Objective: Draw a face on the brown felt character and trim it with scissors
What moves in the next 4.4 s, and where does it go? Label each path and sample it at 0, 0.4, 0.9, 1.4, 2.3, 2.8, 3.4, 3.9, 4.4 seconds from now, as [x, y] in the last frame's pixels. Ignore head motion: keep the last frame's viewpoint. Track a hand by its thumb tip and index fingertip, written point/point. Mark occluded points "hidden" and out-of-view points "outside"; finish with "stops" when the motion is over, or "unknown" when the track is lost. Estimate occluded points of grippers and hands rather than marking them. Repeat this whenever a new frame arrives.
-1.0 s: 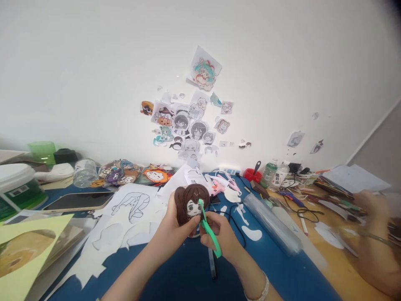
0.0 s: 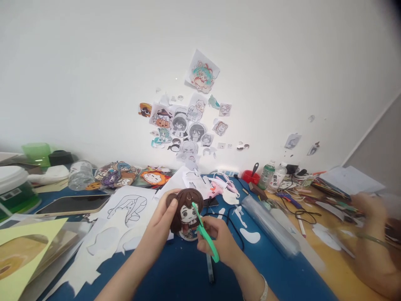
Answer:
brown-haired character cutout: [187, 208] [192, 204] [193, 203] [193, 203] [192, 204] [193, 202] stops
green scissors: [203, 230] [211, 222] [210, 218] [214, 217] [209, 223] [210, 221] [207, 223] stops
left hand: [178, 196]/[180, 191] [182, 199]/[189, 195] [182, 200]/[189, 200] [183, 201]/[190, 201] [183, 199]/[188, 196] [185, 200]/[190, 200] [183, 197]/[186, 202] [186, 200]/[187, 199] [187, 200]/[189, 202]
right hand: [194, 247]/[190, 234] [205, 230]/[194, 225] [205, 228]/[195, 224] [211, 228]/[197, 221] [198, 234]/[195, 228] [199, 229]/[194, 222] [196, 235]/[194, 227] [194, 235]/[193, 230] [195, 233]/[196, 224]

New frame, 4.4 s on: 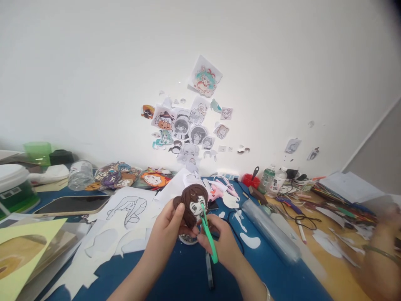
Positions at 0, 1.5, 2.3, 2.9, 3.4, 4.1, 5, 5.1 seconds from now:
brown-haired character cutout: [194, 203] [192, 201] [201, 204] [200, 204] [203, 209] [204, 208] [208, 204] [207, 204]
left hand: [189, 202]/[191, 204] [185, 201]/[192, 205] [194, 209]/[193, 198] [192, 209]/[192, 194] [194, 213]/[194, 194] [191, 209]/[187, 194] [192, 209]/[190, 230] [186, 204]/[191, 220]
right hand: [196, 236]/[196, 228] [195, 238]/[195, 230] [193, 241]/[192, 225] [195, 242]/[191, 238] [195, 240]/[190, 230] [193, 244]/[194, 232] [198, 238]/[195, 221] [196, 237]/[195, 221]

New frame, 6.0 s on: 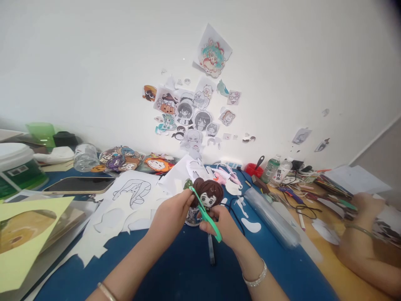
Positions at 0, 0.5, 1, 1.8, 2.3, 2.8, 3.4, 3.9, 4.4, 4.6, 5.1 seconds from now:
brown-haired character cutout: [208, 194] [209, 193] [210, 194] [209, 192] [205, 187] [200, 185] [208, 198] [211, 193] [211, 194] [210, 194] [206, 196]
green scissors: [205, 214] [206, 213] [206, 214] [206, 212] [205, 215] [233, 193] [232, 194] [234, 195] [233, 195] [232, 196] [225, 198]
left hand: [191, 197]/[187, 207] [192, 196]/[189, 206] [193, 198]/[190, 207] [192, 196]/[190, 206] [190, 194]/[187, 204] [186, 190]/[183, 202] [214, 214]/[208, 198] [207, 205]/[203, 209] [205, 204]/[203, 209] [203, 205]/[201, 206] [201, 205]/[201, 208]
right hand: [197, 226]/[198, 220] [197, 227]/[202, 224] [197, 226]/[200, 221] [199, 222]/[198, 216] [201, 224]/[195, 215] [224, 197]/[222, 193] [223, 195]/[223, 193] [224, 195]/[227, 193] [222, 196]/[226, 195] [222, 196]/[224, 196] [215, 198]/[216, 198]

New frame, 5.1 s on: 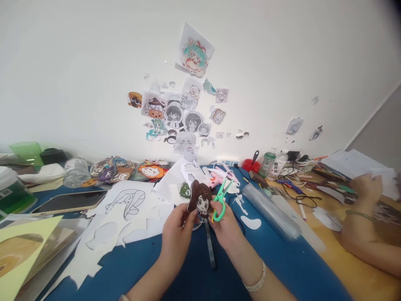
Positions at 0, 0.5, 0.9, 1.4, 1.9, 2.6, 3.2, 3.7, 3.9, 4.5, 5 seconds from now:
brown-haired character cutout: [200, 199] [201, 200] [205, 198] [203, 199] [196, 213] [180, 212] [178, 221] [178, 221] [178, 220] [179, 214] [185, 216]
green scissors: [221, 199] [221, 199] [227, 197] [227, 197] [220, 199] [207, 218] [201, 235] [198, 234] [198, 232] [200, 227] [204, 225]
left hand: [195, 209]/[196, 213] [196, 213]/[198, 218] [184, 200]/[181, 218] [202, 208]/[201, 203] [185, 195]/[193, 198] [171, 191]/[182, 193] [174, 199]/[170, 211] [173, 200]/[169, 210] [171, 200]/[166, 210] [168, 196]/[167, 206] [176, 196]/[181, 202]
right hand: [210, 201]/[211, 200] [210, 200]/[212, 199] [217, 196]/[218, 196] [214, 199]/[217, 196] [206, 207]/[209, 202] [203, 231]/[193, 223] [195, 255]/[190, 244] [192, 251]/[186, 241] [192, 248]/[186, 240] [191, 241]/[189, 233] [197, 238]/[197, 236]

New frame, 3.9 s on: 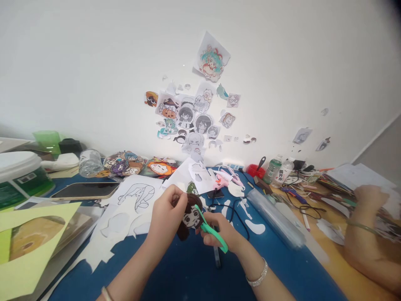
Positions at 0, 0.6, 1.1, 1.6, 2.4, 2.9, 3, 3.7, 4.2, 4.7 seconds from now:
brown-haired character cutout: [190, 215] [192, 210] [197, 212] [198, 212] [198, 211] [193, 209] [194, 210] [188, 217] [187, 221] [185, 219]
green scissors: [208, 228] [210, 224] [215, 222] [215, 222] [215, 221] [223, 208] [223, 208] [211, 235] [208, 238] [206, 237]
left hand: [184, 196]/[180, 205] [183, 192]/[181, 201] [190, 192]/[193, 199] [188, 192]/[192, 200] [188, 192]/[191, 200] [183, 190]/[186, 198] [184, 191]/[187, 199] [190, 193]/[190, 203] [190, 197]/[188, 207] [186, 195]/[187, 205]
right hand: [205, 242]/[195, 236] [205, 235]/[198, 229] [211, 233]/[206, 232] [208, 231]/[207, 230] [207, 229]/[205, 228] [218, 219]/[210, 213] [216, 219]/[210, 212] [211, 253]/[201, 246] [206, 258]/[199, 251] [200, 256]/[198, 248]

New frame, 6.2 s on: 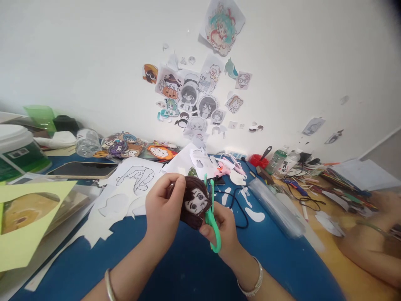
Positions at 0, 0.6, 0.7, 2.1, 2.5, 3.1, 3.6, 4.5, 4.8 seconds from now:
brown-haired character cutout: [194, 200] [189, 196] [191, 198] [188, 187] [191, 187] [194, 189] [194, 190] [191, 186] [191, 186]
green scissors: [211, 216] [228, 195] [227, 196] [206, 206] [210, 201] [211, 200] [212, 201] [210, 203] [209, 205]
left hand: [181, 177]/[184, 187] [183, 175]/[184, 184] [187, 176]/[187, 185] [178, 171]/[180, 180] [179, 172]/[181, 179] [181, 175]/[183, 182] [181, 175]/[183, 183] [176, 174]/[179, 180] [175, 173]/[178, 180]
right hand: [201, 230]/[204, 228] [214, 208]/[210, 195] [212, 208]/[210, 194] [200, 209]/[192, 209] [203, 203]/[198, 204] [198, 204]/[202, 207] [200, 202]/[203, 206] [197, 205]/[201, 207] [196, 207]/[202, 210]

